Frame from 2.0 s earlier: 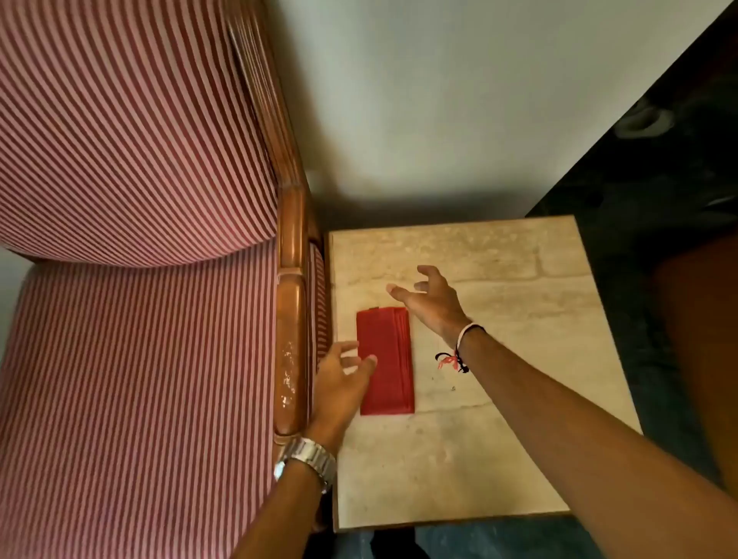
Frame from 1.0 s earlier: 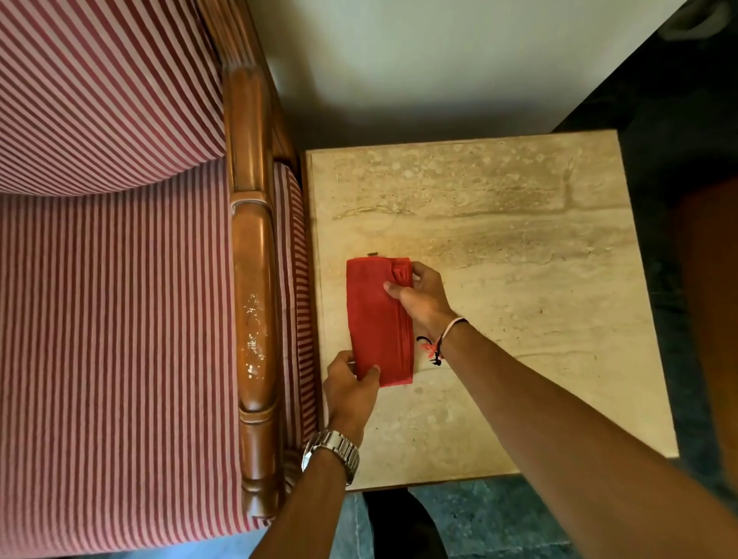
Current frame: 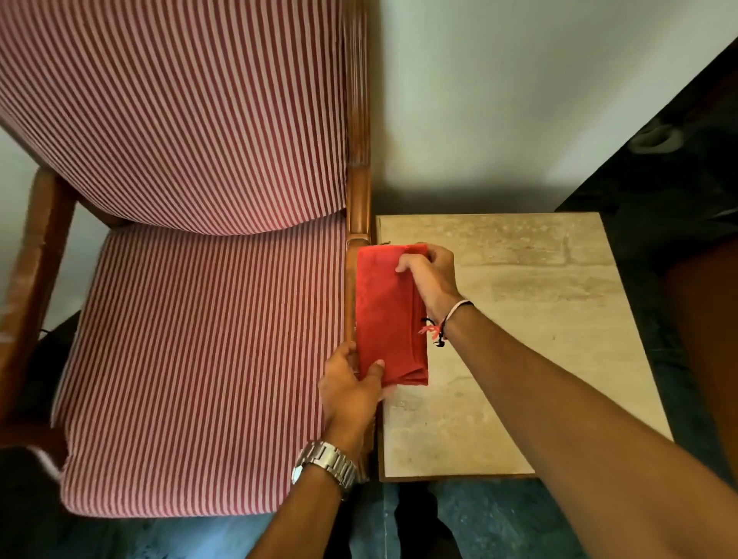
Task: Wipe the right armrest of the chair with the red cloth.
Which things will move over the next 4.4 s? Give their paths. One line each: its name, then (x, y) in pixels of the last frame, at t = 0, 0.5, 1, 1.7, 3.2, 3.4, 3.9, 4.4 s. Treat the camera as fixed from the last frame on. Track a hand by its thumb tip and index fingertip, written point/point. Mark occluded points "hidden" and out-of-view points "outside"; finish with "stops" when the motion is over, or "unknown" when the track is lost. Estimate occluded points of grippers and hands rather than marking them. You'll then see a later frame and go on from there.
folded red cloth: (391, 315) (355, 331) (347, 327) (343, 302) (346, 284) (345, 287) (347, 284) (349, 322)
left hand: (380, 360)/(364, 342) (343, 372)/(324, 356) (306, 342)/(287, 326) (315, 342)/(300, 311) stops
right hand: (396, 267)/(395, 260) (362, 285)/(368, 278) (324, 314)/(348, 283) (338, 296)/(351, 262) (336, 286)/(346, 246) (337, 290)/(348, 253) (338, 286)/(348, 244) (336, 323)/(346, 284)

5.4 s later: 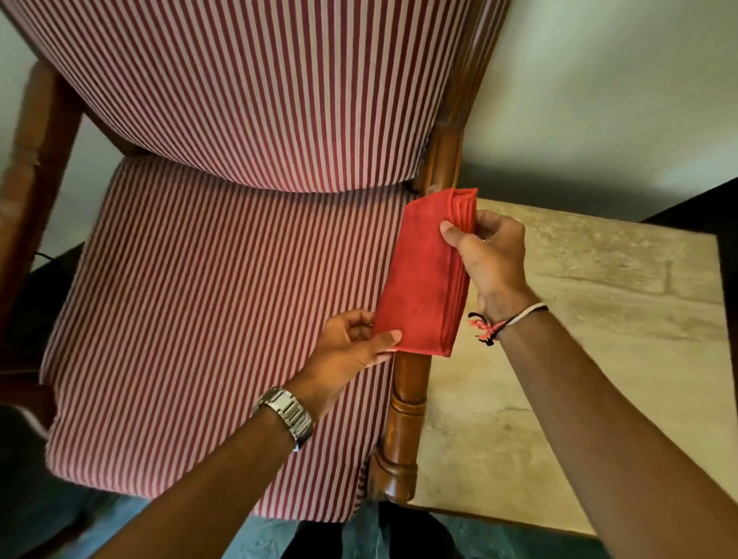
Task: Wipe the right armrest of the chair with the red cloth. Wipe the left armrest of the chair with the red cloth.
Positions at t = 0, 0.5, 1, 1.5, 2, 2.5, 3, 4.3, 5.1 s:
folded red cloth: (428, 274) (213, 236) outside outside outside (16, 190) outside outside outside
left hand: (396, 337)/(386, 323) (176, 316)/(168, 297) outside outside outside (39, 193)/(13, 148) (9, 268)/(7, 229) (13, 272)/(1, 225) outside
right hand: (441, 221)/(448, 213) (237, 179)/(231, 163) outside outside (124, 264)/(156, 234) (130, 264)/(161, 236) (130, 263)/(161, 235) (131, 265)/(162, 235) outside/(7, 219)

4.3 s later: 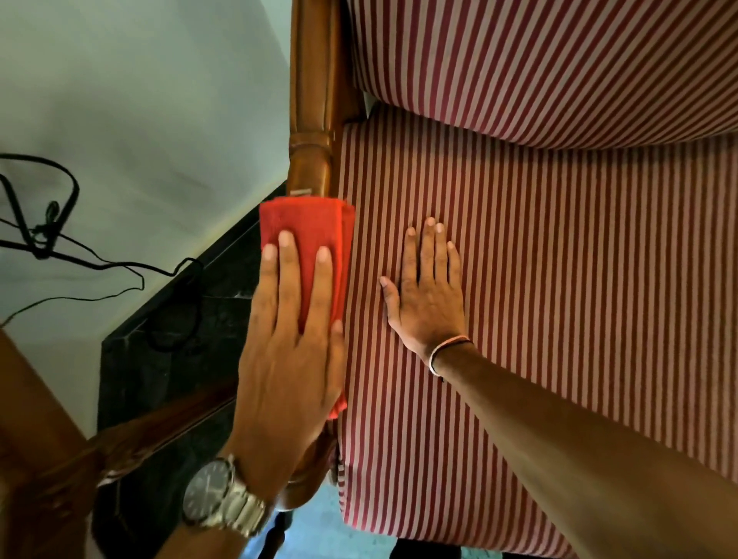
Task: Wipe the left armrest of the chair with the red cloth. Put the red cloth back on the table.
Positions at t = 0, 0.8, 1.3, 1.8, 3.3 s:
folded red cloth: (302, 307) (302, 321) (471, 279) hidden outside
left hand: (337, 317)/(312, 253) (302, 390)/(270, 365) (459, 421)/(419, 334) unknown
right hand: (390, 275)/(418, 231) (316, 248)/(320, 242) (505, 74)/(502, 57) unknown

